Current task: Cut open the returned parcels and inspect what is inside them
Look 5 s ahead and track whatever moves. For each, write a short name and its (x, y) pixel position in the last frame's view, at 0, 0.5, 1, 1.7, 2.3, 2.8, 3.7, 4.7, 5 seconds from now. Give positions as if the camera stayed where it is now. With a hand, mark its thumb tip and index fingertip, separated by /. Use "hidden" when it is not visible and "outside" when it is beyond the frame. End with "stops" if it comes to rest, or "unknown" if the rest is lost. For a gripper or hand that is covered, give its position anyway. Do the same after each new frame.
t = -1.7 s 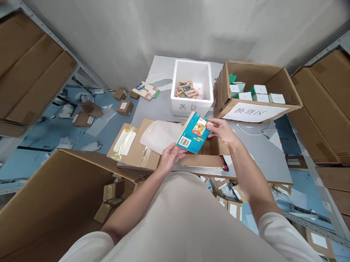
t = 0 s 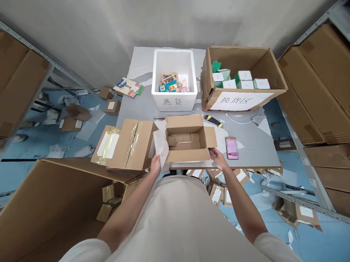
open empty cardboard box: (187, 140) (226, 177) (274, 221) hidden hidden hidden hidden hidden hidden
taped cardboard parcel with handwriting: (133, 146) (133, 146) (133, 146) (133, 146) (133, 146) (139, 146) (184, 142) (180, 141) (180, 140)

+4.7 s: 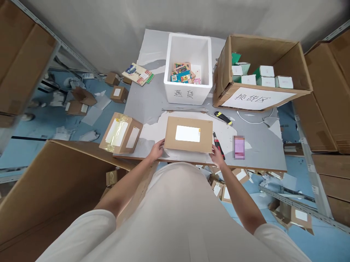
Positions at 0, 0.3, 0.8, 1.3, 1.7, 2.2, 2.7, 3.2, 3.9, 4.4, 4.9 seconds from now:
left hand: (166, 147)/(168, 140) (172, 150)/(170, 145) (168, 136)/(165, 144) (164, 135)/(166, 140) (169, 150)/(169, 142) (167, 133)/(165, 142) (162, 146)/(163, 142) (167, 153)/(167, 150) (166, 132)/(165, 134) (177, 148)/(177, 138) (178, 148)/(177, 139)
right hand: (207, 151)/(207, 144) (202, 152)/(203, 145) (211, 138)/(209, 145) (214, 139)/(207, 142) (202, 152)/(203, 143) (207, 136)/(206, 143) (207, 148)/(205, 143) (203, 154)/(203, 148) (209, 142)/(214, 140) unknown

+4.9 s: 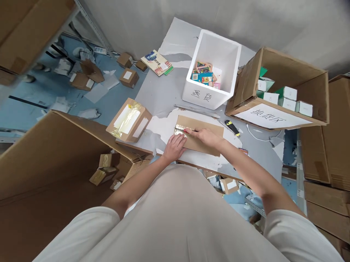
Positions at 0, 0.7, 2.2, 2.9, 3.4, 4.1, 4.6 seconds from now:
red and black utility knife: hidden (271, 154) (276, 167) (294, 182) (254, 143) (278, 173) (250, 133)
left hand: (186, 148)/(187, 139) (184, 148)/(185, 139) (190, 151)/(188, 123) (182, 117)/(181, 118) (183, 148)/(178, 149) (191, 111)/(191, 105) (174, 137)/(172, 133)

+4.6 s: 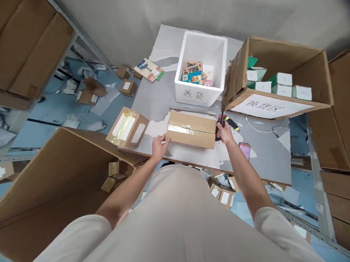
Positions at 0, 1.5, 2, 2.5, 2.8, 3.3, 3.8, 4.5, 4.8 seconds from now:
taped cardboard parcel with handwriting: (191, 130) (191, 132) (191, 132) (191, 129) (192, 129) (191, 140) (192, 133) (193, 132) (194, 131)
red and black utility knife: (220, 124) (227, 144) (226, 155) (225, 157) (228, 151) (224, 141) (220, 136) (220, 149) (226, 132)
left hand: (169, 138)/(168, 134) (189, 145)/(183, 122) (189, 143)/(182, 122) (190, 144)/(183, 121) (183, 144)/(174, 121) (172, 132)/(171, 133) (174, 125)/(174, 128) (172, 143)/(171, 139) (175, 124)/(172, 128)
right hand: (217, 122)/(218, 122) (223, 147)/(220, 136) (220, 151)/(220, 139) (221, 158)/(224, 146) (220, 153)/(227, 145) (214, 141)/(219, 142) (213, 136)/(217, 135) (212, 149)/(216, 149) (217, 131)/(222, 133)

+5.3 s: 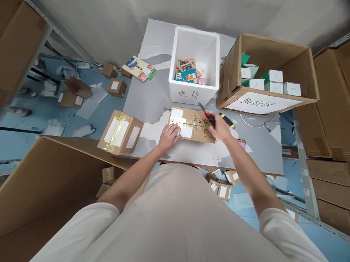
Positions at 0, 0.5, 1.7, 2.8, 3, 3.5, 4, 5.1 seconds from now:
taped cardboard parcel with handwriting: (192, 125) (192, 123) (196, 125) (195, 122) (194, 121) (197, 123) (192, 128) (190, 139)
red and black utility knife: (209, 117) (184, 120) hidden (230, 146) (229, 144) (242, 152) (222, 134) (207, 168)
left hand: (182, 137)/(181, 128) (182, 137)/(181, 127) (187, 138)/(184, 124) (191, 138)/(187, 114) (191, 137)/(187, 114) (190, 125)/(183, 108) (169, 120)/(167, 121) (184, 115)/(186, 110)
right hand: (209, 124)/(208, 115) (195, 124)/(180, 120) unknown

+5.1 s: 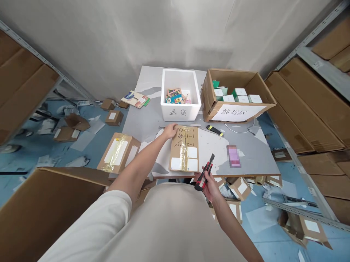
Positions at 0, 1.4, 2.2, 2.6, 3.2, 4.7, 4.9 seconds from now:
red and black utility knife: (205, 173) (214, 161) (216, 160) (217, 168) (221, 158) (211, 159) (211, 159)
left hand: (177, 129)/(178, 125) (180, 160)/(173, 140) (181, 161)/(172, 140) (181, 161)/(171, 139) (178, 157)/(173, 142) (174, 162)/(172, 147) (167, 148)/(165, 132)
right hand: (205, 171)/(203, 168) (213, 161)/(213, 152) (215, 161)/(215, 151) (216, 168)/(213, 157) (221, 160)/(222, 150) (198, 139)/(196, 136) (199, 156)/(198, 143)

